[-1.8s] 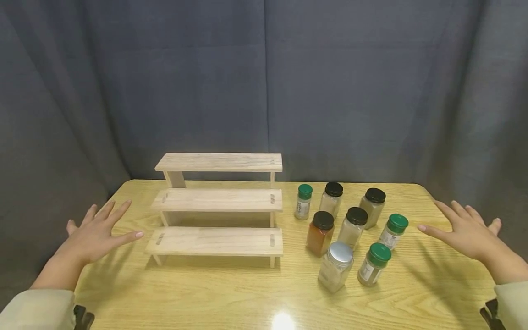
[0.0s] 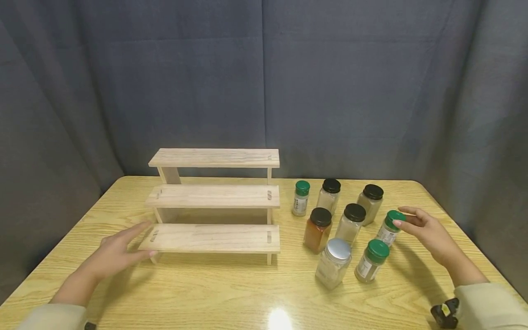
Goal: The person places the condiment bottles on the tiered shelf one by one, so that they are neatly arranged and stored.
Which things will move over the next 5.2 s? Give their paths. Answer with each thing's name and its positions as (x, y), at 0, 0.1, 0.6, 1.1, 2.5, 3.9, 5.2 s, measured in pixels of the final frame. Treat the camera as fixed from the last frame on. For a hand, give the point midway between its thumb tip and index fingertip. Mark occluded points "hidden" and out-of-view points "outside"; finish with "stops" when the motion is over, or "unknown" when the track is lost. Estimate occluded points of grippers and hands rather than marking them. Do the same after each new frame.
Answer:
green-lidded spice bottle with yellowish contents: (389, 229) (389, 229) (390, 229) (390, 229) (395, 218) (369, 182) (318, 162)
right hand: (392, 211) (391, 212) (388, 214) (387, 215) (393, 203) (366, 168) (317, 148)

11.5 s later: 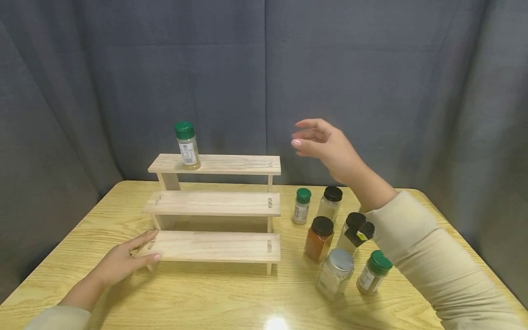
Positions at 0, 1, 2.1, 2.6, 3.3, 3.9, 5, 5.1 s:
green-lidded spice bottle with brown contents: (374, 272) (374, 272) (374, 272) (374, 272) (374, 272) (374, 271) (380, 258) (380, 255)

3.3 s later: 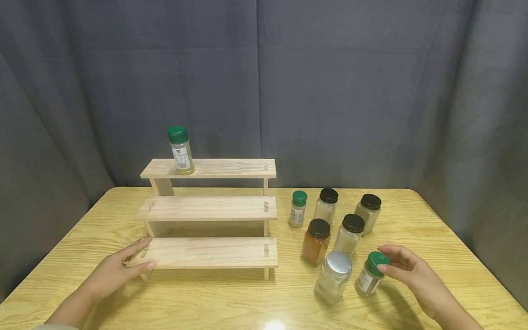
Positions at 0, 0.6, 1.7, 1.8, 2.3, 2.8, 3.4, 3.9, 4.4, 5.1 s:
green-lidded spice bottle with brown contents: (371, 273) (372, 273) (377, 259) (378, 256) (377, 242) (367, 225) (345, 212) (323, 204) (301, 192) (275, 178)
right hand: (373, 250) (370, 255) (376, 241) (377, 238) (375, 224) (366, 208) (344, 197) (321, 188) (300, 177) (275, 161)

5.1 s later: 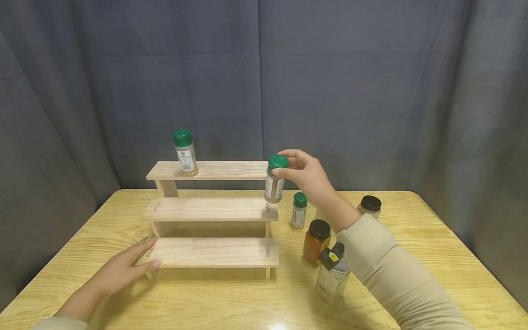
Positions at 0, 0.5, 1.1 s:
green-lidded spice bottle with brown contents: (276, 179) (264, 171) (246, 159)
right hand: (276, 163) (264, 156) (249, 144)

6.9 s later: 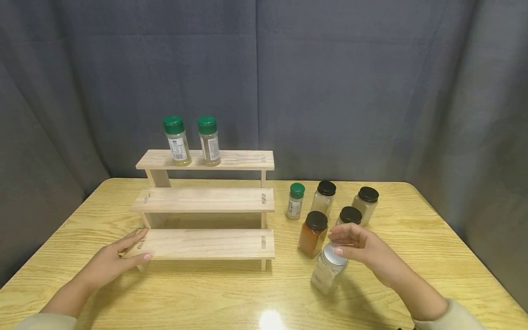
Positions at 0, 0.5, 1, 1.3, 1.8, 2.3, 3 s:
right hand: (330, 237) (328, 246) (327, 251) (327, 253) (327, 251) (328, 250) (327, 243)

